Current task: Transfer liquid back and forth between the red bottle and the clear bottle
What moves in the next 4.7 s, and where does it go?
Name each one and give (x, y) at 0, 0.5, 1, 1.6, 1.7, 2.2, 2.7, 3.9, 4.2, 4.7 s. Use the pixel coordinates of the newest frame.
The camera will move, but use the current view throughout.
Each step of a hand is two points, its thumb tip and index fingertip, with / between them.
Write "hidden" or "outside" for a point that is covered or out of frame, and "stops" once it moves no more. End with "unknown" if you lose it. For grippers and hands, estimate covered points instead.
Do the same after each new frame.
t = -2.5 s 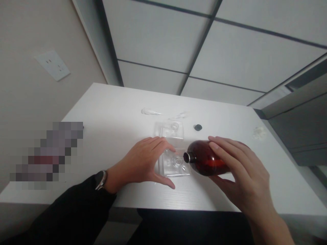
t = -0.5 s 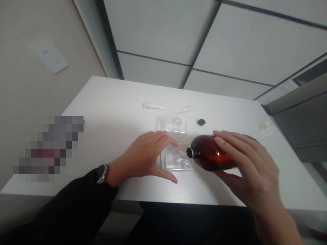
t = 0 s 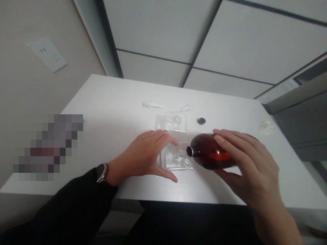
right hand: (212, 154)/(216, 134) (212, 153)/(216, 133) (211, 154)/(215, 134) (212, 153)/(210, 139) (213, 153)/(211, 139) (213, 154)/(213, 135) stops

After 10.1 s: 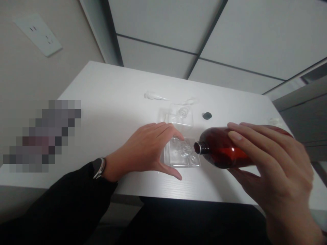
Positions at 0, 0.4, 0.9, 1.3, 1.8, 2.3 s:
red bottle: (236, 146) (235, 146) (235, 147) (234, 147) (229, 148) (254, 149)
left hand: (180, 178)/(180, 142) (181, 179)/(180, 142) (181, 178)/(180, 141) (180, 178)/(180, 141) (181, 177)/(180, 141) (154, 152)/(161, 125)
right hand: (226, 148)/(237, 130) (229, 149)/(236, 132) (228, 149)/(235, 133) (229, 149)/(235, 131) (215, 150)/(228, 127) (234, 156)/(252, 123)

